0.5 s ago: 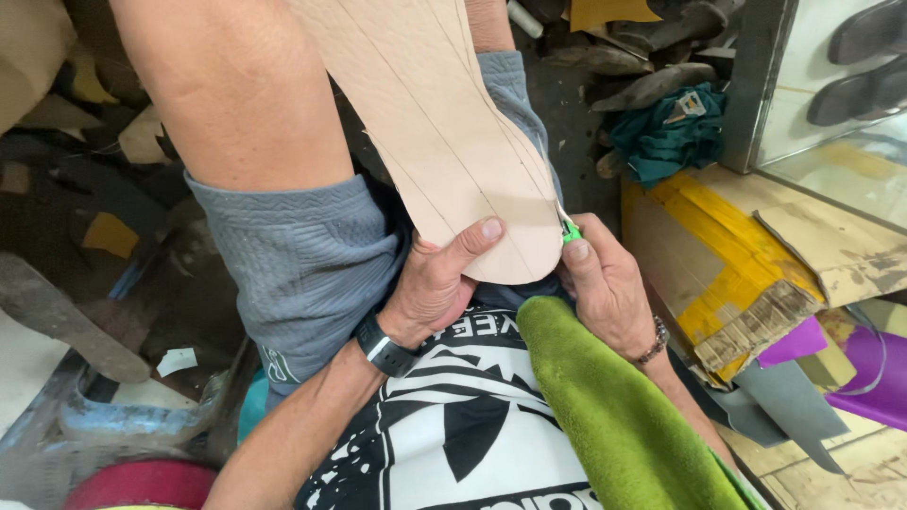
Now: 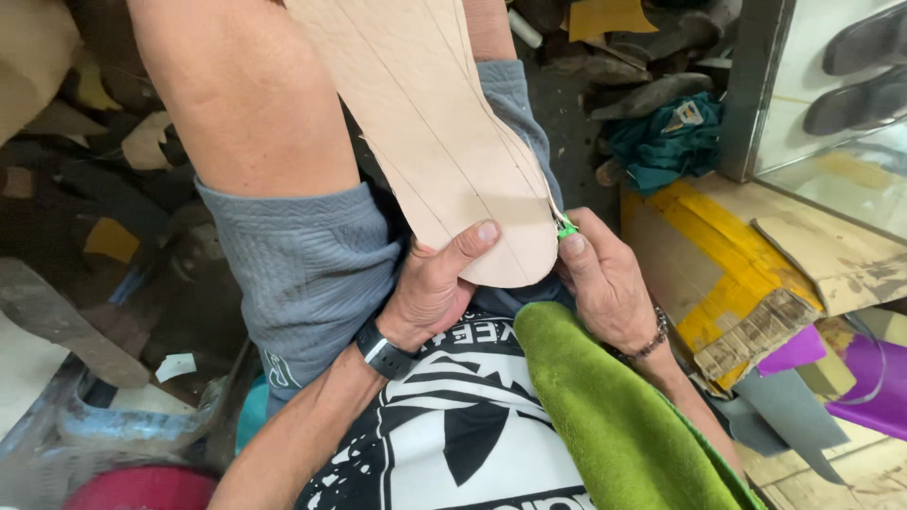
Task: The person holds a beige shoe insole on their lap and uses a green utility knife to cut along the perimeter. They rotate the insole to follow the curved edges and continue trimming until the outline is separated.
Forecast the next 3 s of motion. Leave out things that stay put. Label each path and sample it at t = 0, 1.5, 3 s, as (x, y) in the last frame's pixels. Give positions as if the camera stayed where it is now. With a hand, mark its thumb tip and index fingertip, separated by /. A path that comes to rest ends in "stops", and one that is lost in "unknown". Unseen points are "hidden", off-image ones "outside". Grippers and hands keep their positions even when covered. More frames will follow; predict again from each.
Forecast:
beige shoe insole: (434, 132) (426, 129) (458, 175)
green utility knife: (565, 228) (556, 205) (581, 278)
left hand: (497, 230)/(488, 182) (488, 229)/(477, 179) (487, 213)/(483, 200)
right hand: (570, 242)/(541, 247) (556, 223)/(537, 226) (583, 298)/(563, 289)

